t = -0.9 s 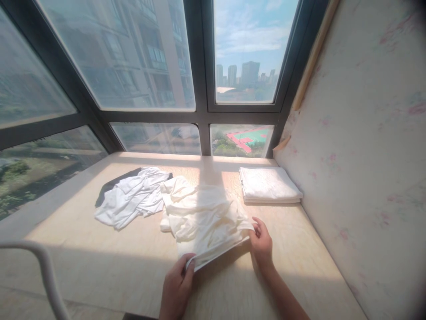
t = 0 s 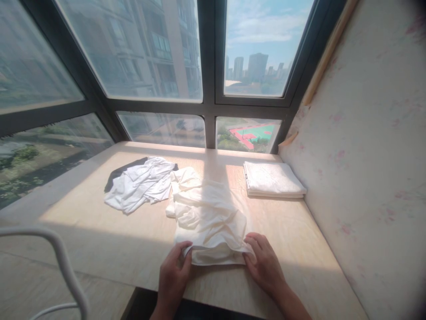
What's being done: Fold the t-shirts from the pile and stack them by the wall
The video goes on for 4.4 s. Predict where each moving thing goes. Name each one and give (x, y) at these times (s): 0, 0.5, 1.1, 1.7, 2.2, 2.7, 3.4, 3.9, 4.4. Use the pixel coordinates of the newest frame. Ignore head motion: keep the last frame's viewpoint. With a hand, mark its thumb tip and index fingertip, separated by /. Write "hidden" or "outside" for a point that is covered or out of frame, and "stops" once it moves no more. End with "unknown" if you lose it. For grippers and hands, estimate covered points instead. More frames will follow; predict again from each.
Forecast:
cream t-shirt with chest lettering: (209, 219) (205, 218) (200, 217) (204, 223) (215, 223) (221, 221) (226, 204) (236, 154) (215, 180)
left hand: (189, 250)/(191, 245) (178, 253)/(184, 240) (173, 223)/(182, 220) (219, 218)/(216, 198) (220, 198)/(227, 191) (178, 172)/(185, 175) (163, 166)/(162, 172) unknown
right hand: (248, 252)/(244, 244) (224, 215)/(220, 218) (251, 182)/(248, 183) (228, 204)/(218, 197) (210, 264)/(210, 254) (268, 214)/(273, 222) (313, 150)/(307, 145) unknown

